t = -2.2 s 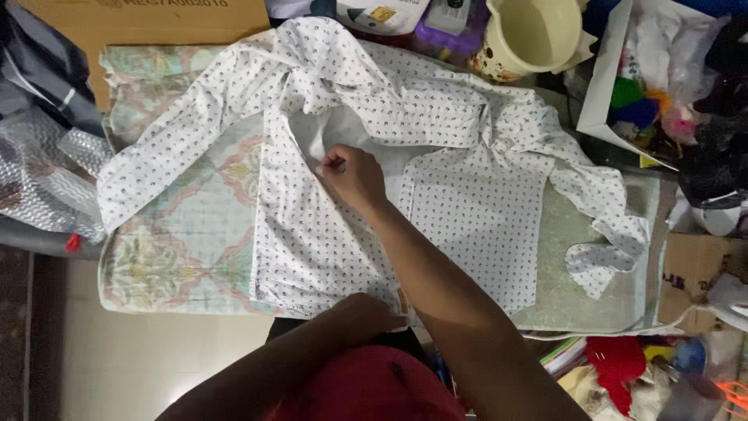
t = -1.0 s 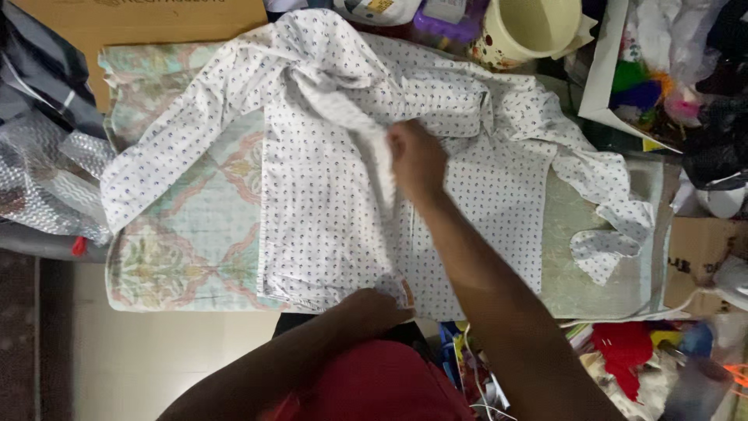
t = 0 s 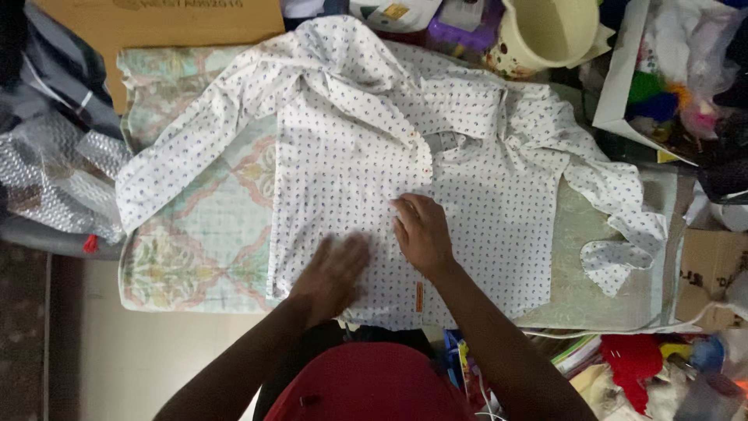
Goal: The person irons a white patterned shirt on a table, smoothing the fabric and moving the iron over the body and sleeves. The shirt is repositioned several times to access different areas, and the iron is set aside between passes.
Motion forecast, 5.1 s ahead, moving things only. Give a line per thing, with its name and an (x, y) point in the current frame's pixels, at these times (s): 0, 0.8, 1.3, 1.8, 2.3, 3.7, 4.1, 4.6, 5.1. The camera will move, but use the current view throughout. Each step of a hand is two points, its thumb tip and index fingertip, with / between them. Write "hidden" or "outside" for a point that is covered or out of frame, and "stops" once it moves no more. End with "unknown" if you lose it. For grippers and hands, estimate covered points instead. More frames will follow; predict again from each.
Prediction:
white patterned shirt: (407, 185) (420, 183) (422, 182) (415, 168) (423, 185) (427, 180) stops
white and blue clothes iron: (740, 298) (740, 298) (740, 298) (740, 298) (740, 298) (736, 324) (399, 322) (295, 274) (263, 250)
left hand: (359, 286)/(369, 243) (419, 257)/(438, 205) (419, 261)/(445, 197) (333, 180)/(321, 135) (356, 328)/(381, 292) (405, 316)/(418, 277) (309, 268)/(303, 229) (278, 260)/(275, 225) (275, 259)/(276, 224)
right hand: (397, 218)/(396, 199) (443, 132)/(458, 125) (459, 110)/(463, 107) (410, 207)/(408, 194) (402, 319)/(411, 295) (741, 304)/(747, 311) (392, 289)/(386, 288) (332, 232)/(333, 231) (305, 218)/(309, 227)

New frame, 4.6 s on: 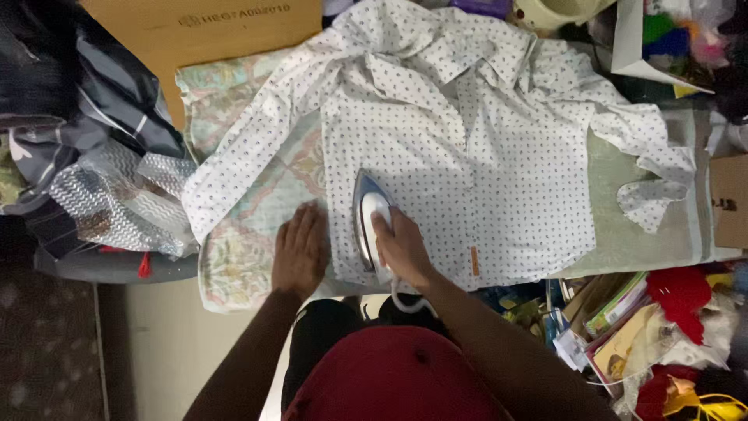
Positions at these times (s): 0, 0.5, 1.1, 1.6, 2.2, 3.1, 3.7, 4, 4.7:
white and blue clothes iron: (373, 225) (345, 206) (339, 187) (343, 208) (365, 213) (426, 189) (457, 197) (461, 222) (449, 234)
left hand: (326, 242)/(319, 209) (322, 241)/(321, 208) (318, 244)/(316, 207) (315, 243)/(314, 204) (336, 252)/(332, 211) (372, 212)/(362, 168) (373, 214)/(361, 166) (370, 212)/(360, 165) (334, 228)/(333, 186)
right hand: (376, 206)/(375, 208) (351, 197)/(352, 206) (346, 182)/(354, 196) (354, 200)/(360, 210) (375, 199)/(382, 207) (420, 185)/(421, 200) (449, 184)/(442, 200) (442, 201)/(443, 210) (415, 262)/(421, 246)

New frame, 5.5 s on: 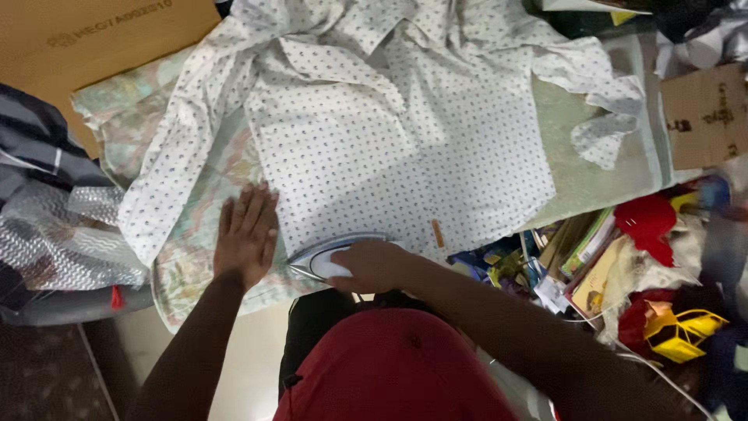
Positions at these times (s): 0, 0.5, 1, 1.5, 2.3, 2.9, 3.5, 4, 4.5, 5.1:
white and blue clothes iron: (334, 260) (400, 221) (397, 210) (357, 245) (386, 186) (380, 172) (333, 155) (291, 176) (363, 193) (303, 255)
left hand: (273, 230)/(273, 194) (297, 262)/(281, 203) (295, 265)/(279, 205) (282, 245)/(280, 200) (294, 261)/(271, 203) (292, 260)/(267, 202) (292, 262)/(271, 201) (281, 258)/(263, 200) (313, 206)/(298, 163) (265, 190)/(259, 153)
right hand: (334, 285)/(340, 268) (398, 208)/(410, 215) (402, 208)/(406, 211) (347, 264)/(351, 249) (393, 173)/(387, 190) (387, 151)/(382, 182) (328, 145)/(334, 165) (275, 157)/(289, 164) (363, 178)/(369, 175) (295, 277)/(308, 264)

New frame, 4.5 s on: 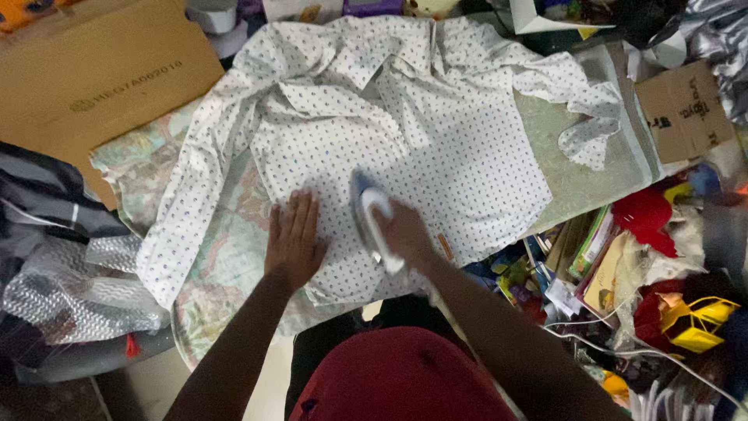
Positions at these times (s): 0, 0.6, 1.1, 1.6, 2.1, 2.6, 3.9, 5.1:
white and blue clothes iron: (375, 220) (339, 283) (507, 198) (549, 178) (602, 160) (612, 165) outside (744, 123)
left hand: (329, 237)/(313, 197) (284, 225)/(277, 192) (398, 230)/(391, 193) (425, 244)/(418, 202) (426, 246)/(422, 202) (429, 244)/(419, 203) (442, 249)/(453, 230) (357, 306)/(356, 304)
right hand: (374, 206)/(379, 203) (319, 306)/(329, 293) (465, 203)/(466, 208) (460, 194)/(455, 194) (530, 166)/(524, 186) (453, 190)/(455, 197) outside (488, 159)/(486, 148)

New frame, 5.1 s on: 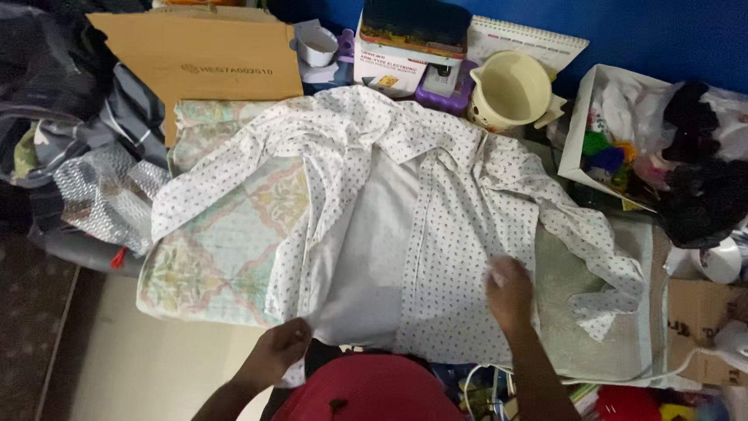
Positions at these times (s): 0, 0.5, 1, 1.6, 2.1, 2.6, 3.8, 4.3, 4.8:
white patterned shirt: (403, 222) (408, 224) (385, 257) (305, 269) (285, 306) (302, 300) (240, 217) (235, 222) (239, 223)
left hand: (305, 348)/(305, 345) (302, 336)/(313, 315) (373, 367)/(397, 330) (110, 363)/(111, 333) (114, 308)/(106, 294) (164, 309)/(144, 301) (193, 312)/(178, 303) (175, 285)/(164, 280) (181, 288)/(158, 279)
right hand: (487, 270)/(488, 259) (414, 167)/(418, 179) (408, 238)/(422, 248) (328, 86)/(321, 87) (393, 333)/(394, 334) (420, 341)/(434, 297) (530, 277)/(556, 274) (566, 267)/(574, 270) (559, 274)/(564, 273)

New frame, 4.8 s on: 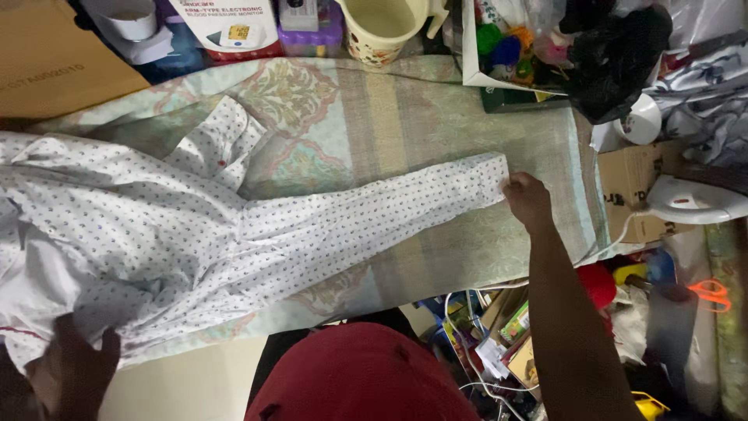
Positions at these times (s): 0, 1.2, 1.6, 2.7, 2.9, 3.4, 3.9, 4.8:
white patterned shirt: (152, 240) (172, 224) (189, 233) (220, 232) (218, 234) (221, 235) (228, 235) (227, 230)
left hand: (108, 332)/(77, 331) (261, 192)/(254, 191) (319, 204)/(328, 190) (402, 224)/(409, 175) (392, 240)/(409, 178) (396, 246)/(412, 189) (408, 238)/(420, 193) (414, 236)/(431, 189)
right hand: (504, 187)/(509, 184) (500, 152)/(501, 149) (495, 160)/(504, 151) (496, 201)/(511, 201) (501, 202)/(507, 205) (508, 176)/(510, 182) (523, 179)/(519, 176) (505, 145)/(506, 140)

